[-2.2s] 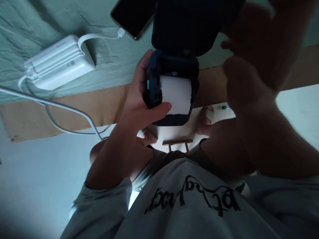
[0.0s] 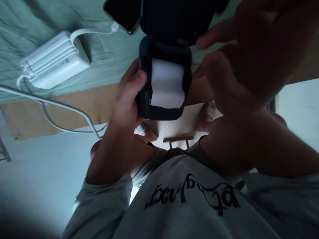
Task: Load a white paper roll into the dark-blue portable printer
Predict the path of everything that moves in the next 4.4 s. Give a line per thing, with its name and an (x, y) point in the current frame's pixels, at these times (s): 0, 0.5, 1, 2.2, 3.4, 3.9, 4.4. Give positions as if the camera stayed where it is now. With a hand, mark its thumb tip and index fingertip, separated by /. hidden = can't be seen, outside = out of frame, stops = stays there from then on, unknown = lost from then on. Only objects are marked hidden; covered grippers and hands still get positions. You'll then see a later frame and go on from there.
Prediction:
dark-blue portable printer: (165, 70) (177, 73) (162, 68) (160, 68) (161, 66) (162, 64) (161, 63)
thick white paper roll with small core: (167, 78) (173, 85) (264, 16) (214, 30) stops
thin white paper roll with wide core: hidden (271, 16) hidden hidden (260, 15) (254, 16) hidden
left hand: (136, 76)/(152, 62) (145, 85)/(166, 71) (139, 67)/(149, 56) (142, 68)/(146, 53) (142, 68)/(147, 52) (142, 70)/(148, 55) (153, 79)/(152, 57)

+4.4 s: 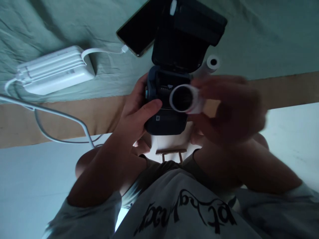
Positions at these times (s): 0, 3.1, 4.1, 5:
thin white paper roll with wide core: hidden (171, 95) (311, 47) (256, 52)
left hand: (161, 99)/(161, 80) (150, 87)/(162, 83) (156, 88)/(168, 85) unknown

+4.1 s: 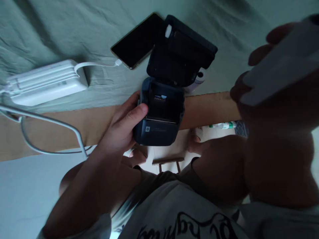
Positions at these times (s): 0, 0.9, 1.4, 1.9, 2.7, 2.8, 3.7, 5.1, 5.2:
dark-blue portable printer: (164, 98) (165, 97) (165, 97) (164, 95) (164, 99) (163, 99) (164, 109) (163, 108) (168, 101)
thick white paper roll with small core: (198, 79) (198, 79) (201, 77) (216, 79) (168, 112) (166, 115) (164, 134) (162, 132) (168, 111)
thin white paper roll with wide core: (284, 63) (239, 65) stops
right hand: (256, 72)/(248, 61) (235, 80)/(250, 44) (195, 89)/(200, 61) (204, 98)/(220, 68) (174, 119)/(175, 115) (170, 129)/(173, 121) (179, 117)/(177, 85) (180, 130)/(181, 78) (206, 104)/(206, 77)

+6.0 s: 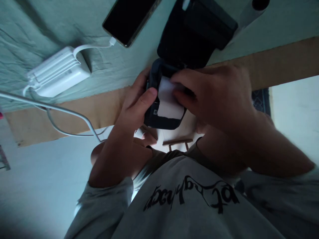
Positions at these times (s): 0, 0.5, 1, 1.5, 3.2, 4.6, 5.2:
dark-blue portable printer: (168, 78) (161, 74) (159, 70) (157, 71) (157, 74) (160, 86) (161, 88)
thick white paper roll with small core: (170, 93) hidden (217, 47) (204, 50) stops
thin white paper roll with wide core: (252, 12) (252, 12) (252, 12) (252, 12) hidden (157, 112) (158, 114)
left hand: (150, 86)/(163, 70) (142, 79)/(153, 70) (139, 74)/(148, 67) (139, 75)/(147, 69) (146, 86)/(152, 69) (152, 101)/(151, 72) (151, 98)/(147, 70)
right hand: (173, 93)/(178, 84) (212, 80)/(199, 34) (194, 67)/(200, 47) unknown

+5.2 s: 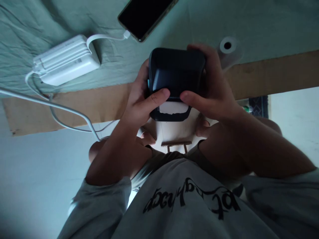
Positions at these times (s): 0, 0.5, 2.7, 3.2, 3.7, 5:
dark-blue portable printer: (175, 83) (180, 71) (180, 69) (181, 68) (180, 67) (178, 69)
thick white paper roll with small core: (228, 49) (228, 49) (228, 49) (228, 49) (228, 49) (196, 68)
thin white paper roll with wide core: (173, 108) (183, 99) hidden (289, 16) stops
left hand: (165, 92)/(163, 64) (144, 75)/(159, 28) (160, 74)/(173, 62) (162, 71)/(174, 62) (160, 70)/(173, 62) (162, 88)/(167, 64)
right hand: (181, 101)/(188, 49) (188, 88)/(193, 36) unknown

